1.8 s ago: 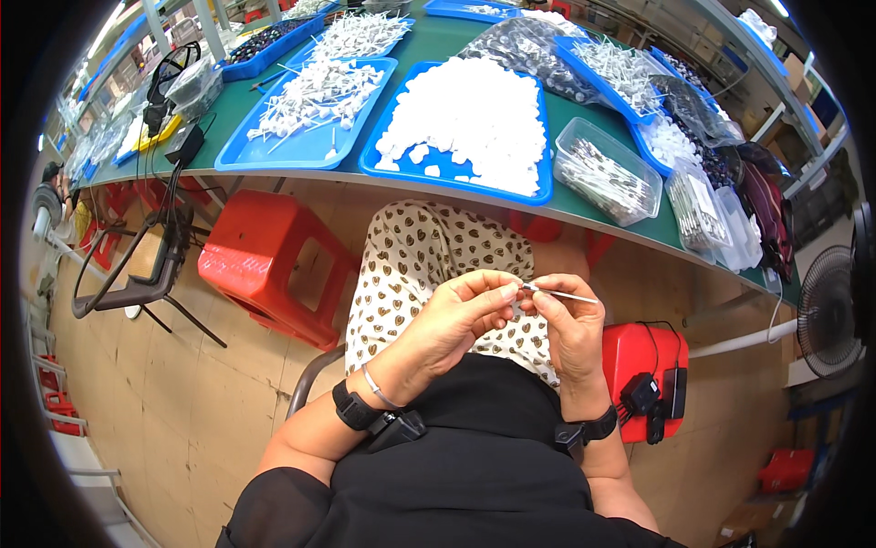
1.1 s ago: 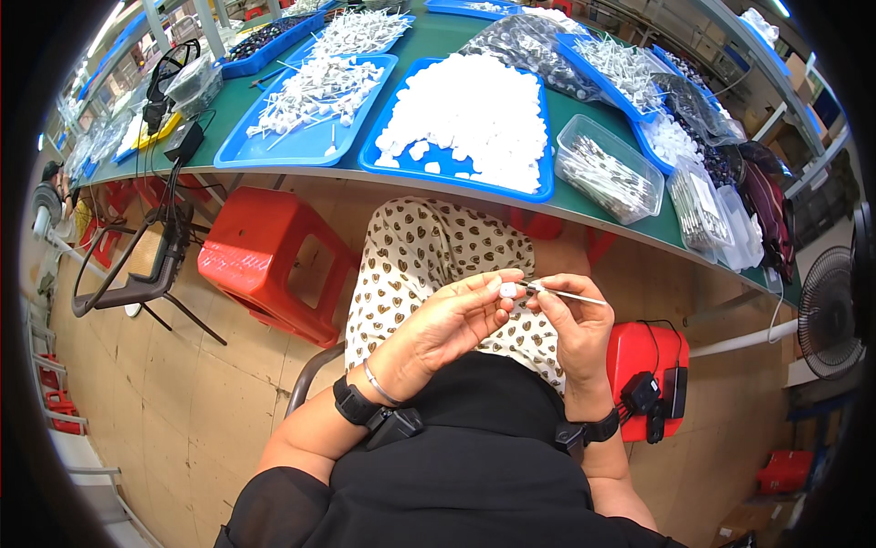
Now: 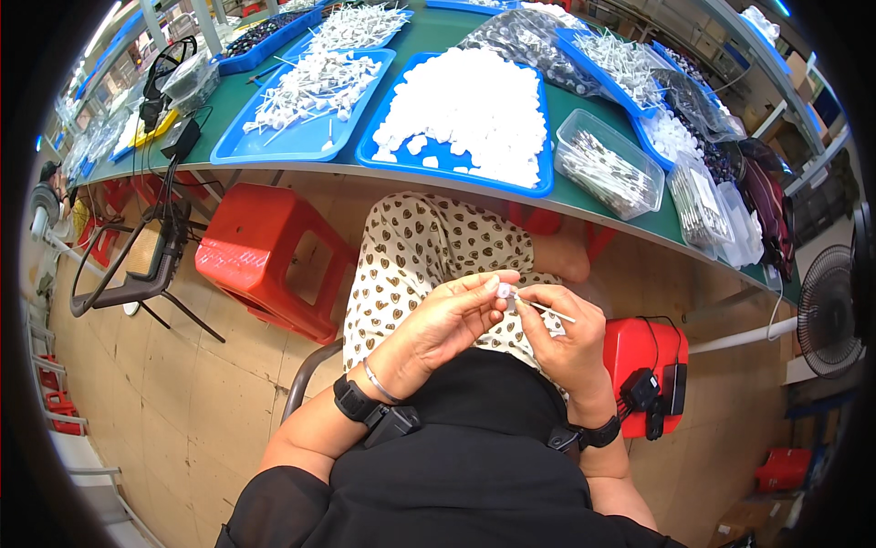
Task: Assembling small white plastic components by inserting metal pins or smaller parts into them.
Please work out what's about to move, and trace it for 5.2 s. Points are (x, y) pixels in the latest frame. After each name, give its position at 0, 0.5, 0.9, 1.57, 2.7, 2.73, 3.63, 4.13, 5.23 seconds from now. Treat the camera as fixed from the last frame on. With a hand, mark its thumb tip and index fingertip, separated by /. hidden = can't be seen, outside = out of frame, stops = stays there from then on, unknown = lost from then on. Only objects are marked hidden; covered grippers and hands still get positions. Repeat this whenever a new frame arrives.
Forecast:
small white plastic cap: (504, 290) (504, 293) (504, 294) (505, 290) (494, 280) (495, 282) (497, 286) (496, 285) (290, 71)
thin white wire stem: (545, 308) (544, 308) (545, 306) (543, 308) (512, 292) (511, 293) (507, 292) (506, 290) hidden
left hand: (492, 282)/(512, 276) (493, 283)/(512, 279) (493, 285)/(512, 281) (493, 283)/(510, 278) (487, 276)/(501, 268) (486, 275)/(499, 267) (495, 287)/(511, 283) (492, 280)/(505, 280) (278, 67)/(291, 62)
right hand: (526, 304)/(530, 295) (524, 306)/(528, 296) (524, 307)/(527, 298) (522, 304)/(526, 293) (523, 304)/(529, 288) (521, 307)/(527, 291) (514, 299)/(519, 300) (513, 296)/(516, 295) (635, 178)/(634, 168)

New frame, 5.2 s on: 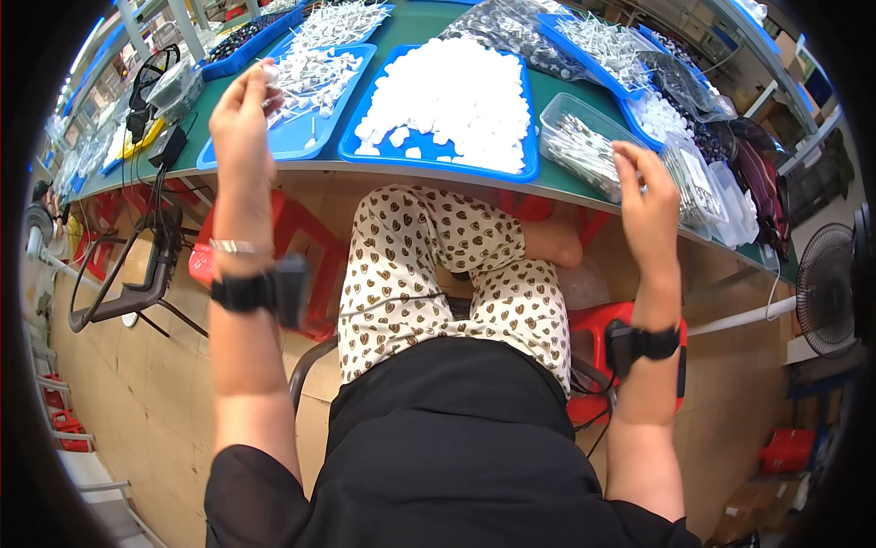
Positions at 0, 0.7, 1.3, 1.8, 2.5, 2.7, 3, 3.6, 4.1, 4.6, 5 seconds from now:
small white plastic cap: hidden hidden (500, 251) (491, 277) stops
thin white wire stem: hidden hidden (575, 250) (555, 271) (556, 272) (553, 279) (547, 283) (542, 286) (536, 288) stops
left hand: (257, 69)/(270, 62) (470, 149)/(465, 143) (501, 249)/(504, 243) (489, 273)/(504, 263) (485, 269)/(500, 257) (479, 269)/(499, 259) (480, 273)/(499, 259) (481, 273)/(494, 262) stops
right hand: (623, 160)/(621, 150) (628, 146)/(623, 138) (551, 263)/(556, 245) (536, 277)/(539, 262) (534, 277)/(537, 262) (530, 283)/(533, 270) (523, 288)/(524, 276) (518, 288)/(523, 276) (516, 290)/(520, 279) stops

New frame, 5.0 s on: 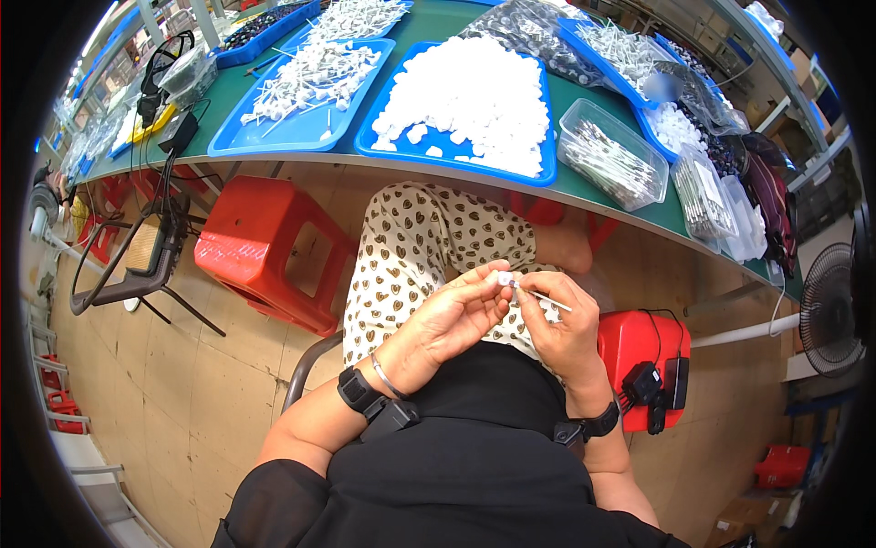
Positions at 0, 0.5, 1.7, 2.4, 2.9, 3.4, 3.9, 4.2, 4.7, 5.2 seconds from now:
small white plastic cap: (504, 278) (505, 279) (503, 282) (496, 278) (497, 285) (327, 61) hidden hidden hidden hidden
thin white wire stem: (545, 297) (545, 297) (513, 289) (505, 285) (506, 290) hidden hidden hidden hidden hidden
small white plastic cap: hidden hidden hidden hidden hidden hidden hidden (476, 137) (505, 214) (495, 247)
thin white wire stem: hidden hidden hidden hidden hidden hidden hidden (616, 125) (614, 192) (552, 290)
left hand: (493, 276)/(505, 266) (493, 275)/(505, 265) (496, 280)/(509, 276) (487, 265)/(499, 270) (489, 270)/(499, 282) (324, 62)/(333, 63) (478, 147)/(475, 134) (482, 144)/(477, 137) (512, 216)/(517, 201) (509, 276)/(516, 267)
right hand: (526, 295)/(529, 286) (527, 294)/(530, 285) (522, 293)/(530, 300) (510, 290)/(515, 291) (509, 294)/(513, 289) (621, 146)/(619, 137) (618, 150)/(615, 150) (624, 139)/(621, 130) (637, 192)/(633, 182) (540, 278)/(536, 267)

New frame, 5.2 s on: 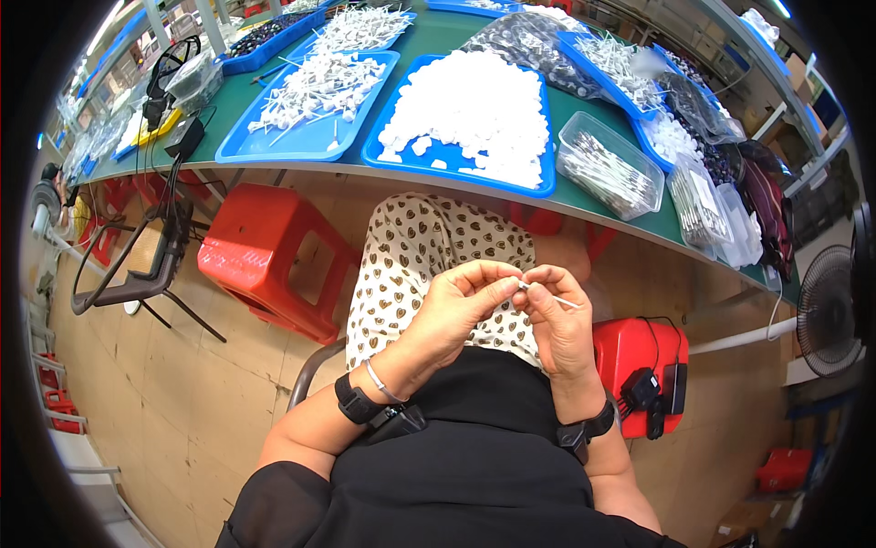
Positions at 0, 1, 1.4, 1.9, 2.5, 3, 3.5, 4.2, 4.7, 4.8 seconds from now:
small white plastic cap: (496, 255) (476, 313) (490, 298) (493, 284) (500, 288) (503, 286) (503, 286) (500, 284) (507, 285) (508, 287)
thin white wire stem: (552, 296) (549, 294) (562, 287) (557, 289) (547, 289) (550, 294) (545, 297) (537, 300) (514, 294) (513, 296)
left hand: (510, 283)/(517, 275) (502, 281)/(509, 280) (498, 288)/(512, 279) (484, 266)/(505, 274) (490, 276)/(504, 284) (489, 277)/(510, 276) (492, 279)/(511, 275) (491, 279)/(507, 274) (500, 283)/(512, 285) (500, 285)/(514, 286)
right hand: (540, 285)/(536, 274) (533, 296)/(531, 282) (547, 286)/(544, 273) (541, 289)/(538, 280) (533, 290)/(529, 279) (531, 294)/(527, 287) (525, 297)/(526, 288) (520, 299)/(523, 285) (521, 300)/(526, 305) (520, 299)/(527, 307)

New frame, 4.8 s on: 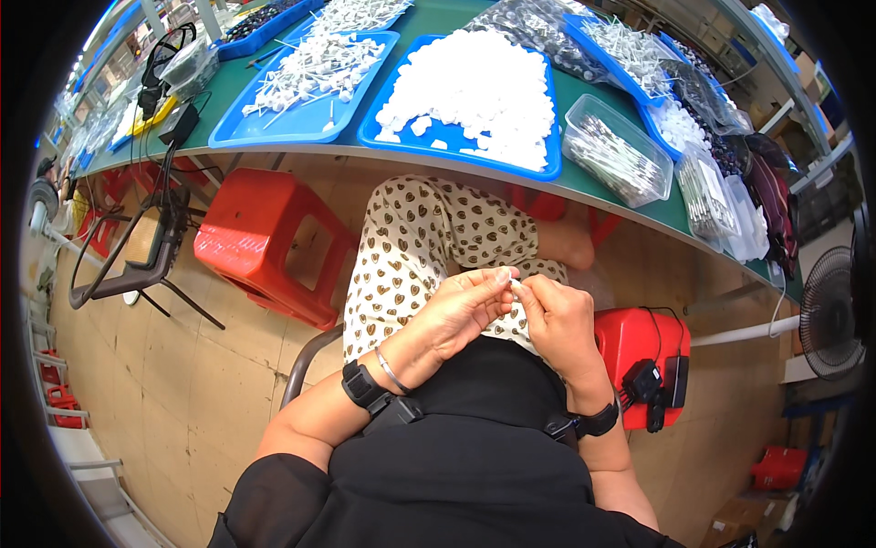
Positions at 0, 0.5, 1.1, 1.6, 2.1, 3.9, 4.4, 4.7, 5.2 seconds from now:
small white plastic cap: (511, 274) (499, 270) (331, 45) hidden hidden hidden hidden hidden hidden
small white plastic cap: hidden hidden hidden (471, 121) (478, 140) (500, 276) (503, 276) (511, 282) (505, 275)
thin white wire stem: hidden hidden hidden hidden (599, 228) (564, 273) (559, 280) stops
left hand: (502, 272)/(517, 274) (487, 262)/(501, 266) (324, 41)/(338, 39) (478, 130)/(475, 116) (481, 136)/(485, 139) (496, 264)/(509, 259) (494, 268)/(514, 260) (503, 274)/(516, 267) (492, 260)/(519, 270)
right hand: (523, 287)/(530, 296) (513, 282)/(514, 281) (642, 139)/(640, 132) (654, 144)/(653, 142) (598, 229)/(585, 212) (552, 272)/(549, 267) (542, 280)/(539, 278) stops

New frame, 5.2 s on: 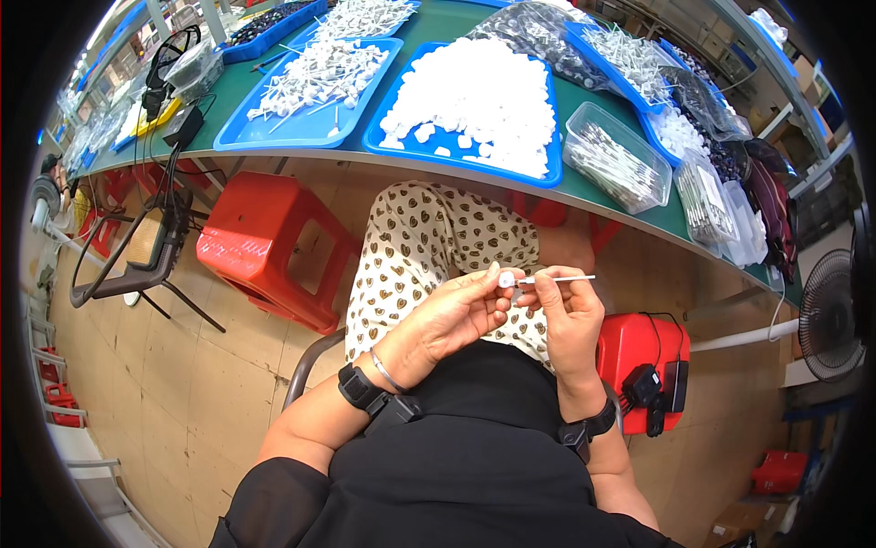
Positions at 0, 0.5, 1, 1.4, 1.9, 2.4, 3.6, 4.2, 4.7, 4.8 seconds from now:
small white plastic cap: (506, 279) (506, 279) (507, 279) (499, 275) (503, 279) (500, 279) (501, 270) (503, 279) (499, 268) (470, 206)
thin white wire stem: (557, 279) (550, 284) (539, 288) (514, 284) (514, 286) (512, 287) (512, 278) (513, 283) (509, 274) (455, 190)
left hand: (494, 265)/(520, 275) (494, 267)/(517, 274) (492, 270)/(511, 280) (493, 267)/(509, 273) (499, 272)/(516, 281) (489, 268)/(508, 278) (493, 264)/(508, 270) (493, 266)/(507, 277) (491, 254)/(494, 262) (448, 198)/(452, 210)
right hand: (542, 278)/(538, 277) (529, 284)/(535, 280) (516, 288)/(525, 279) (523, 293)/(531, 283) (522, 293)/(530, 297) (519, 292)/(525, 293) (518, 284)/(524, 286) (517, 290)/(522, 284) (512, 282)/(518, 274) (542, 238)/(547, 217)

